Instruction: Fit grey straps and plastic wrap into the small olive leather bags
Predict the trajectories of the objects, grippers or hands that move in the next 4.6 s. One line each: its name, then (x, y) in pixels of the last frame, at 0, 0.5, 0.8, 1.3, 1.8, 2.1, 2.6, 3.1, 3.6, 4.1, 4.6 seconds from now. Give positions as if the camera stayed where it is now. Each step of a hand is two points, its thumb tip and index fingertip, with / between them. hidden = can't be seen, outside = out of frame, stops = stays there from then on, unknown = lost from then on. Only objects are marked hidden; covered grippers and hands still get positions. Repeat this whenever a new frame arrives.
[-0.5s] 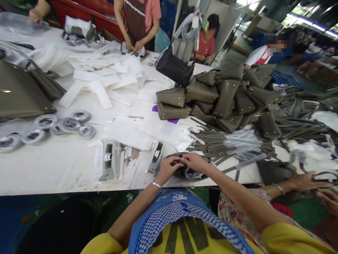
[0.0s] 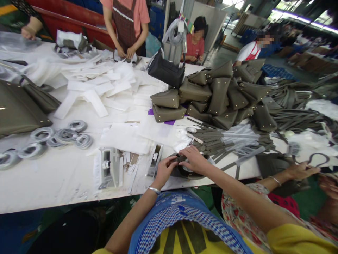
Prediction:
small olive leather bag: (185, 169) (182, 166) (184, 164) (190, 163) (201, 166) (202, 170) (202, 171) (207, 160) (199, 162) (201, 166) (196, 161)
grey strap with plastic wrap: (184, 165) (183, 162) (166, 162) (191, 150) (211, 152) (212, 151) (216, 152) (213, 154) (206, 160) (215, 137) (179, 133)
left hand: (178, 162)/(178, 157) (167, 159)/(165, 157) (140, 165)/(137, 163) (184, 153)/(185, 151) (197, 163)/(197, 157) (201, 168)/(201, 164) (204, 165)/(200, 165) (192, 165)/(196, 163) (184, 171)/(187, 163) (202, 159)/(200, 155) (198, 153)/(194, 150)
right hand: (181, 162)/(179, 155) (185, 160)/(186, 159) (188, 159)/(186, 157) (195, 153)/(192, 141) (220, 142)/(212, 140) (219, 141)/(212, 138) (213, 151)/(207, 148) (191, 171)/(188, 166) (184, 179)/(185, 168) (199, 162)/(196, 159) (202, 169)/(202, 165)

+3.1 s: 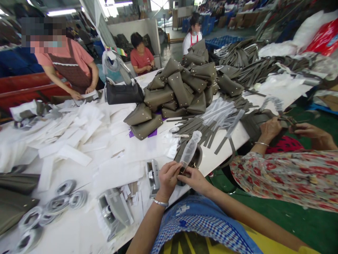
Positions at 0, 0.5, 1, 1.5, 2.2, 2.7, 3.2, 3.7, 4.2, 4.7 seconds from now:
small olive leather bag: (189, 157) (187, 161) (184, 167) (179, 163) (179, 163) (179, 164) (178, 165) (183, 169) (183, 167) (181, 165)
grey strap with plastic wrap: (191, 148) (191, 155) (184, 133) (152, 147) (155, 144) (154, 144) (154, 145) (155, 143) stops
small white hand tool: (174, 130) (174, 130) (174, 130) (174, 130) (174, 130) (174, 130) (174, 130) (174, 130) (174, 130) (212, 153)
left hand: (178, 169)/(181, 165) (176, 178)/(176, 168) (181, 160)/(179, 157) (177, 156)/(174, 154) (187, 160)/(182, 154) (181, 158)/(180, 155) (182, 158)/(180, 155) (183, 160)/(182, 157) (183, 159)/(182, 156) (184, 157)/(184, 155)
right hand: (178, 176)/(177, 171) (181, 185)/(177, 174) (182, 163)/(179, 162) (187, 168)/(187, 164) (189, 163)/(187, 164) (187, 164)/(188, 168) (185, 164)/(187, 168) (189, 148)/(189, 155) (184, 137)/(183, 136) (205, 151)/(203, 153)

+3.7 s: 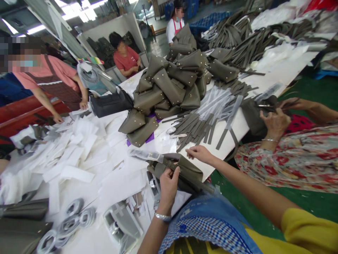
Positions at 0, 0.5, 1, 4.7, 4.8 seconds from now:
small olive leather bag: (182, 175) (185, 177) (184, 172) (24, 174) (24, 174)
grey strap with plastic wrap: (147, 155) (149, 158) (152, 154) outside outside
small olive leather bag: (132, 121) (132, 121) (132, 121) (134, 132) (138, 135)
small white hand tool: (171, 131) (171, 131) (210, 154) hidden hidden
left hand: (179, 168)/(179, 164) (179, 166)/(179, 162) (180, 165)/(181, 161) (110, 125)/(114, 130) unknown
right hand: (185, 151)/(187, 158) (181, 137)/(181, 136) (201, 156)/(200, 157) unknown

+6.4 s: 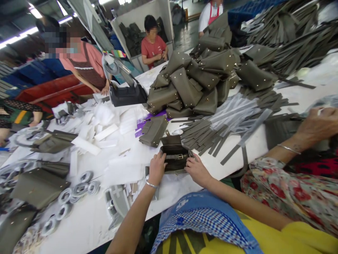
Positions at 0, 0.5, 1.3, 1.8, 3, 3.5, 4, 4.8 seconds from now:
small olive leather bag: (175, 155) (175, 162) (179, 164) stops
grey strap with plastic wrap: hidden hidden hidden hidden hidden (226, 123) (183, 141) (165, 154)
left hand: (166, 163)/(167, 155) (145, 158)/(143, 159) (184, 154)/(180, 146) (177, 167)/(175, 148) (176, 167)/(177, 159) (174, 165)/(176, 156) (178, 142)/(179, 138) (163, 153)/(162, 147)
right hand: (188, 170)/(185, 170) (194, 169)/(192, 174) (190, 176)/(191, 177) (189, 175)/(190, 179) (291, 108)/(279, 107) (221, 115)/(220, 120) (185, 142)/(181, 149) (186, 149)/(186, 153)

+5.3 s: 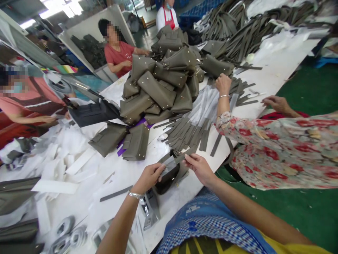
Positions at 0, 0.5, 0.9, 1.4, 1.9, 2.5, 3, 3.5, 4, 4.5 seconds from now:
small olive leather bag: (170, 175) (170, 175) (170, 175) (170, 175) (164, 177) (167, 178) (166, 182) (168, 182) (170, 179) (175, 179)
grey strap with plastic wrap: (161, 169) (155, 177) (155, 178) (148, 183) (139, 189) (138, 190) (140, 186) (139, 190) (140, 185) (141, 183)
left hand: (165, 166)/(162, 176) (162, 177)/(168, 169) (160, 178)/(166, 166) (169, 174)/(174, 171) (177, 164)/(179, 164) (171, 157)/(168, 165) (174, 161)/(172, 168) (174, 161)/(172, 169) (176, 163)/(174, 160) (181, 168)/(179, 161)
right hand: (187, 156)/(185, 157) (193, 155)/(188, 155) (192, 160)/(188, 156) (191, 161)/(188, 158) (182, 156)/(177, 158) (176, 162)/(172, 156) (177, 166)/(175, 160) (177, 165)/(175, 160) (177, 165)/(175, 159) (179, 163)/(179, 164)

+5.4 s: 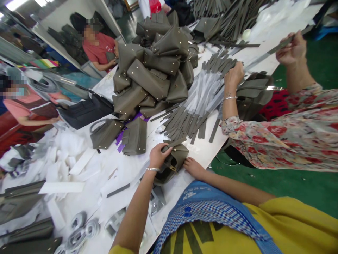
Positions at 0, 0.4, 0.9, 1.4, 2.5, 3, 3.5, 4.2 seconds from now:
small olive leather bag: (171, 162) (171, 164) (172, 169) (175, 171) stops
small white hand tool: hidden (199, 162) (184, 147) (187, 151) (189, 151) (188, 153) stops
left hand: (171, 149)/(169, 146) (172, 150)/(170, 146) (181, 158)/(177, 152) (183, 155)/(180, 164) (185, 163)/(181, 166) (184, 164)/(182, 165) stops
right hand: (185, 169)/(182, 168) (202, 169)/(196, 162) (184, 154)/(184, 150) (186, 161)/(187, 156) (188, 160)/(190, 157) (187, 161)/(189, 158) stops

